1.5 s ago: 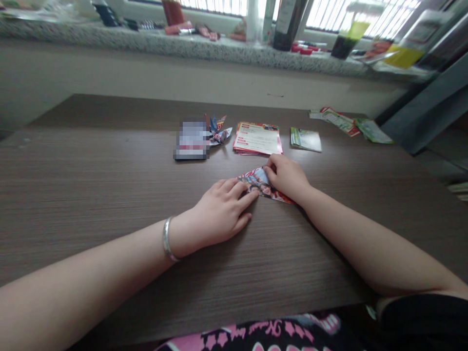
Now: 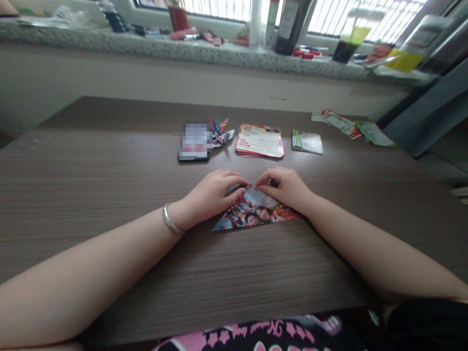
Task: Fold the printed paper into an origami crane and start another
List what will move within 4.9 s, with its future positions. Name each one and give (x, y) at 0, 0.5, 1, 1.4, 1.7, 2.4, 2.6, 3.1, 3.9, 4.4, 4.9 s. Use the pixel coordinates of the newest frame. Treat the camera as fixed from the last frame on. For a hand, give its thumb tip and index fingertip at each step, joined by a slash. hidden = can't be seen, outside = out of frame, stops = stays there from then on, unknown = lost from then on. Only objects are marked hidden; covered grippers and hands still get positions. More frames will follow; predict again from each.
colorful printed square paper: (254, 211) (252, 210) (245, 208) (233, 189) (230, 187) (243, 195) (245, 193) (245, 195) (249, 218) (249, 213) (258, 206)
left hand: (245, 191)/(249, 187) (244, 184)/(247, 177) (242, 184)/(248, 177) (223, 163)/(225, 165) (215, 158)/(214, 158) (242, 195)/(254, 186) (243, 199)/(253, 184) (247, 222)/(249, 188) (236, 249)/(233, 216) (233, 261)/(241, 205) (243, 230)/(248, 216)
right hand: (257, 188)/(257, 187) (257, 187)/(258, 189) (257, 189)/(253, 190) (259, 201)/(251, 204) (261, 206)/(254, 210) (276, 203)/(275, 210) (269, 203)/(258, 199) (261, 225)/(249, 201) (267, 249)/(259, 223) (272, 239)/(259, 217) (285, 236)/(267, 215)

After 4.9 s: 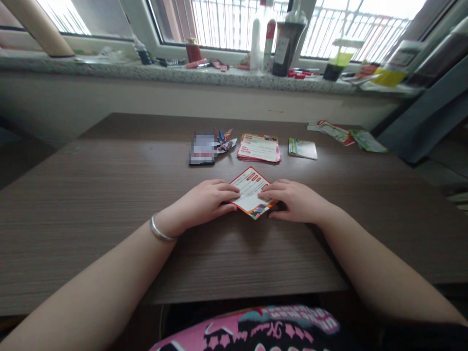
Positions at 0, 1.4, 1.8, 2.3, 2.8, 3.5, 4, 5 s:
colorful printed square paper: (251, 192) (252, 189) (251, 185) (250, 183) (246, 190) (243, 186) (244, 190) (242, 191)
left hand: (238, 208)/(244, 200) (225, 195)/(230, 186) (224, 192)/(225, 190) (234, 190)/(240, 190) (234, 207)/(245, 201) (245, 216)/(241, 212) (239, 203)/(235, 207) (234, 197)/(229, 199)
right hand: (271, 215)/(258, 200) (274, 201)/(270, 181) (274, 197)/(272, 191) (273, 189)/(267, 190) (263, 205)/(257, 203) (261, 204)/(260, 207) (260, 208)/(256, 212) (259, 205)/(253, 205)

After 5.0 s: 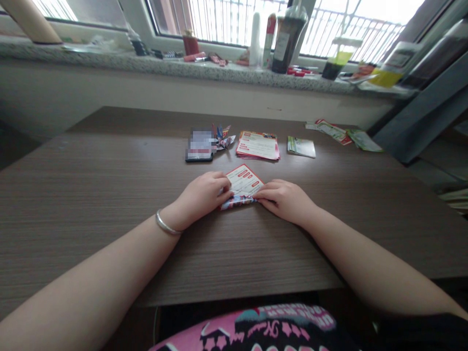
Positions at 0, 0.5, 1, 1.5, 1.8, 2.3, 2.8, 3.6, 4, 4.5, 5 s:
colorful printed square paper: (241, 186) (239, 187) (241, 185) (241, 184) (239, 180) stops
left hand: (233, 192)/(228, 195) (230, 189)/(227, 192) (232, 190)/(233, 191) (232, 204)/(240, 198) (229, 198)/(236, 197) (235, 202)/(243, 191) (235, 202)/(242, 191) (240, 208)/(247, 193) stops
right hand: (259, 200)/(253, 200) (258, 198)/(249, 197) (257, 199)/(250, 197) (258, 197)/(251, 195) (256, 197)/(249, 193) (258, 194)/(252, 190) (260, 195)/(257, 197) (257, 202)/(249, 197) (257, 201)/(249, 199) (263, 198)/(258, 199) (275, 197)/(271, 199)

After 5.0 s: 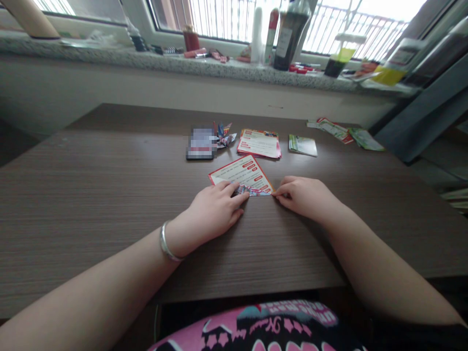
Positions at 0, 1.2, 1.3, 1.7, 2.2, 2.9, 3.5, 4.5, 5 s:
left hand: (243, 209)/(249, 195) (238, 195)/(241, 195) (238, 199)/(243, 200) (240, 204)/(240, 208) (238, 196)/(233, 199) (231, 189)/(230, 194) (227, 185)/(223, 189) (230, 183)/(227, 187) (232, 185)/(236, 183)
right hand: (278, 197)/(274, 198) (268, 198)/(267, 195) (268, 197)/(266, 198) (267, 201)/(266, 205) (269, 200)/(265, 203) (266, 195)/(261, 192) (262, 195)/(255, 195) (264, 195)/(254, 194) (263, 198)/(248, 193)

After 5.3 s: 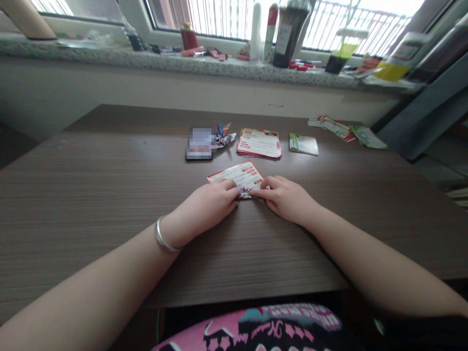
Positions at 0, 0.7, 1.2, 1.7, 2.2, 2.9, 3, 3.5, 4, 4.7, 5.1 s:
left hand: (237, 201)/(240, 198) (243, 208)/(248, 193) (247, 211)/(256, 196) (247, 212)/(256, 195) (247, 212)/(255, 196) (247, 212)/(256, 196) (247, 212)/(256, 197) (247, 210)/(257, 195) (237, 209)/(248, 196) (219, 202)/(228, 200) (217, 199)/(223, 200)
right hand: (265, 198)/(249, 194) (263, 194)/(254, 194) (267, 193)/(258, 194) (266, 195)/(258, 198) (275, 195)/(269, 200) (283, 189)/(277, 193) (274, 193)/(266, 195) (265, 200)/(262, 201) stops

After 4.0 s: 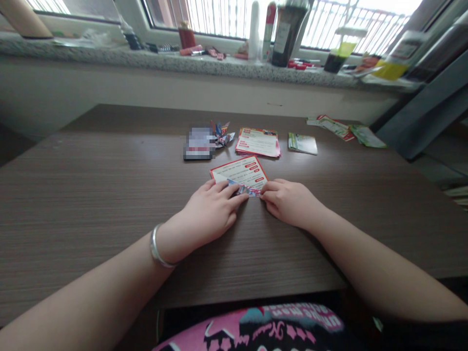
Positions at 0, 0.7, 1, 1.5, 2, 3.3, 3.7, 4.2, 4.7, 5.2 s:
left hand: (238, 210)/(249, 196) (219, 203)/(228, 200) (217, 200)/(224, 201) (221, 189)/(220, 189) (244, 205)/(254, 194) (238, 204)/(244, 198) (240, 203)/(248, 196) (216, 196)/(227, 193) (216, 197)/(212, 195) (233, 195)/(230, 185)
right hand: (266, 200)/(264, 202) (268, 200)/(264, 201) (268, 201)/(264, 202) (268, 199)/(263, 201) (263, 198)/(255, 195) (261, 199)/(249, 194) (267, 196)/(257, 196) (278, 195)/(271, 201) (279, 195)/(273, 202) (276, 188)/(269, 189)

